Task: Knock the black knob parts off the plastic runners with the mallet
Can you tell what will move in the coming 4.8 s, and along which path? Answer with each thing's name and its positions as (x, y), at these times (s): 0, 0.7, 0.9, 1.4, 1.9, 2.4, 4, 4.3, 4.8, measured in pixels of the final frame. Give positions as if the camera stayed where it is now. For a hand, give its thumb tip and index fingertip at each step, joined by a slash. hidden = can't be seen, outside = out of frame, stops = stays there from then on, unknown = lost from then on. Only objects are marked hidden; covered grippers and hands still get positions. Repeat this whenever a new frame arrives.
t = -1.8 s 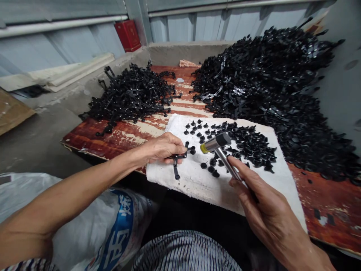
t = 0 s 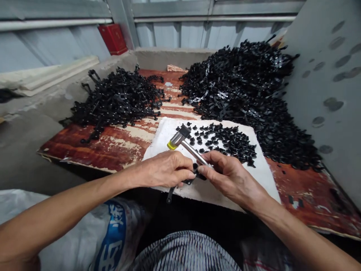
small metal mallet with yellow tip and black grip: (202, 160) (209, 159) (235, 165) (238, 167) (238, 171) (237, 171) (221, 175) (220, 177) (213, 174)
black plastic cross-linked runner: (183, 179) (187, 169) (184, 163) (182, 163) (183, 164) (183, 164) (182, 163) (183, 164) (166, 165)
left hand: (192, 176)/(184, 184) (193, 162)/(185, 161) (188, 159)/(184, 160) (187, 159)/(182, 159) (186, 159)/(183, 159) (187, 159)/(184, 159) (188, 158)/(183, 158) (189, 159)/(184, 159) (171, 155)/(167, 158)
right hand: (198, 164)/(199, 168) (202, 163)/(204, 168) (223, 167)/(220, 170) (229, 168)/(225, 173) (229, 169)/(226, 173) (228, 171)/(226, 175) (236, 204)/(220, 176) (236, 199)/(218, 170) (214, 176)/(213, 182)

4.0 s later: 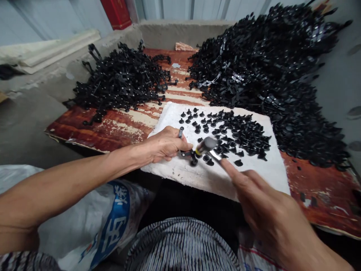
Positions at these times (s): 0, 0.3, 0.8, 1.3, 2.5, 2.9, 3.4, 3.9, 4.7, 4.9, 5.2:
small metal mallet with yellow tip and black grip: (227, 166) (226, 168) (217, 164) (200, 146) (248, 168) (248, 168) (242, 167) (224, 155) (219, 155) (231, 149) (244, 165)
black plastic cross-linked runner: (185, 151) (185, 152) (167, 152) (149, 152) (184, 156) (184, 157) (183, 157) (181, 155) (180, 156) (188, 166) (202, 169)
left hand: (192, 147)/(186, 145) (193, 147)/(187, 147) (173, 142)/(169, 145) (158, 144)/(154, 146) (200, 149)/(182, 156) (200, 150)/(182, 157) (198, 152)/(180, 156) (195, 149)/(181, 154) (193, 150)/(179, 155) (204, 162)/(184, 165) (194, 158)/(181, 162)
right hand: (241, 197)/(226, 167) (242, 192)/(224, 161) (219, 167)/(217, 173) (206, 154)/(203, 154) (238, 168)/(232, 175) (237, 169)/(233, 175) (240, 171)/(230, 166) (240, 173)/(226, 144) (231, 169)/(216, 144) (217, 157)/(213, 153) (228, 169)/(226, 172)

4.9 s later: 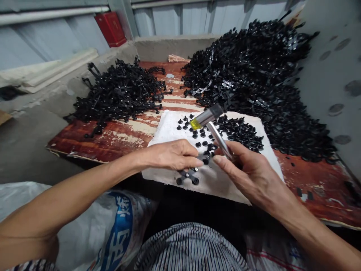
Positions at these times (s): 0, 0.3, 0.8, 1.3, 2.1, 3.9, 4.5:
small metal mallet with yellow tip and black grip: (227, 151) (240, 166) (245, 180) (258, 178) (258, 180) (237, 176) (285, 160)
black plastic cross-linked runner: (189, 171) (202, 172) (196, 174) (196, 172) (198, 171) (193, 167) hidden
left hand: (203, 166)/(185, 170) (194, 162)/(182, 167) (203, 169)/(198, 178) (205, 170)/(198, 177) (208, 171)/(193, 178) (201, 171)/(188, 175) (190, 79)/(188, 82)
right hand: (215, 160)/(211, 156) (225, 171)/(224, 174) (236, 183)/(230, 187) (249, 179)/(244, 187) (250, 179)/(243, 187) (254, 199)/(234, 171) (289, 158)/(279, 145)

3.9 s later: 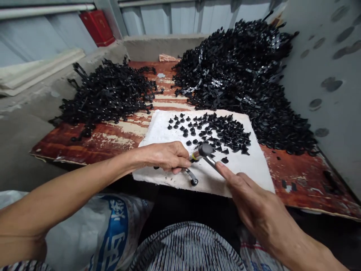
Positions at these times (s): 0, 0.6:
small metal mallet with yellow tip and black grip: (222, 172) (267, 155)
left hand: (191, 170)/(177, 174) (177, 78)/(176, 81)
right hand: (239, 193)/(218, 167) (269, 153)/(262, 141)

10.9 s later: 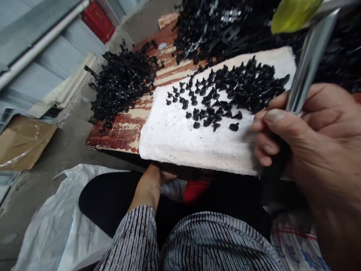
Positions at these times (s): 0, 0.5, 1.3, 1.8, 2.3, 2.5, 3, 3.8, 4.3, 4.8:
small metal mallet with yellow tip and black grip: (296, 102) (295, 99) (303, 108) (329, 114) outside outside (334, 90) (348, 85) (296, 110) (288, 119)
black plastic cross-linked runner: hidden hidden (204, 227) outside (336, 5) (272, 102) (233, 108) (216, 77) (219, 136) (205, 142)
right hand: (257, 116)/(271, 108) (266, 104)/(271, 108) (265, 120)/(288, 108) (308, 98)/(289, 106) unknown

